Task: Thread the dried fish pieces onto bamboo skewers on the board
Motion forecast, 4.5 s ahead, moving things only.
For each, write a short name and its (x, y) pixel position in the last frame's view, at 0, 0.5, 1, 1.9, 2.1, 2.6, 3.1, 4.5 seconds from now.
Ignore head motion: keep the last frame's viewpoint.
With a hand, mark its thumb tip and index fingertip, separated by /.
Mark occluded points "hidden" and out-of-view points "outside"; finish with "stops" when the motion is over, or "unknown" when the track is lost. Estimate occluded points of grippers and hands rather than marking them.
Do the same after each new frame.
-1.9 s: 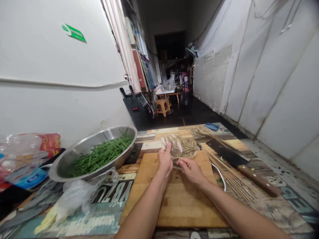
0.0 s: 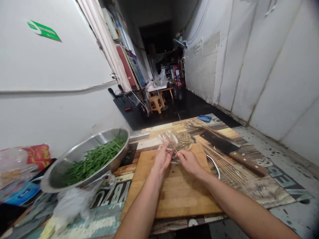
round dried fish piece: (168, 142) (168, 144) (165, 147) (178, 157) (178, 157) (178, 157) hidden (162, 145)
bamboo skewer: hidden hidden hidden hidden hidden hidden (209, 161) (193, 164)
left hand: (169, 140)/(169, 140) (166, 139)/(169, 139) (162, 140)/(160, 140) (164, 145)/(164, 142) (167, 147)/(168, 144) (172, 152)/(169, 151) unknown

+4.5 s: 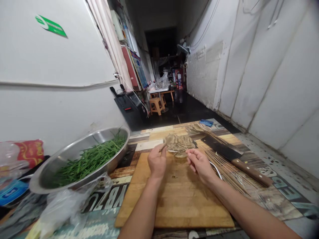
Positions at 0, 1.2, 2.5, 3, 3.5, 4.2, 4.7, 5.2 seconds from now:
round dried fish piece: (163, 147) (178, 148) (180, 155) (170, 170) (168, 172) (168, 172) hidden hidden
bamboo skewer: (195, 170) (198, 168) (201, 169) (195, 176) (188, 166) hidden hidden hidden
gray cloth rag: (22, 218) (22, 218) (22, 218) (22, 218) (22, 218) (22, 218) (42, 204) (29, 207)
left hand: (167, 148)/(166, 145) (172, 154)/(178, 148) (174, 148)/(174, 148) (163, 159)/(162, 158) (57, 208)/(79, 182) (33, 212)/(26, 201) (29, 218)/(37, 203) (7, 219)/outside
right hand: (187, 152)/(186, 153) (187, 155)/(187, 159) (188, 152)/(188, 155) (180, 166)/(179, 164) (181, 169)/(180, 166) (124, 179)/(135, 183) outside outside

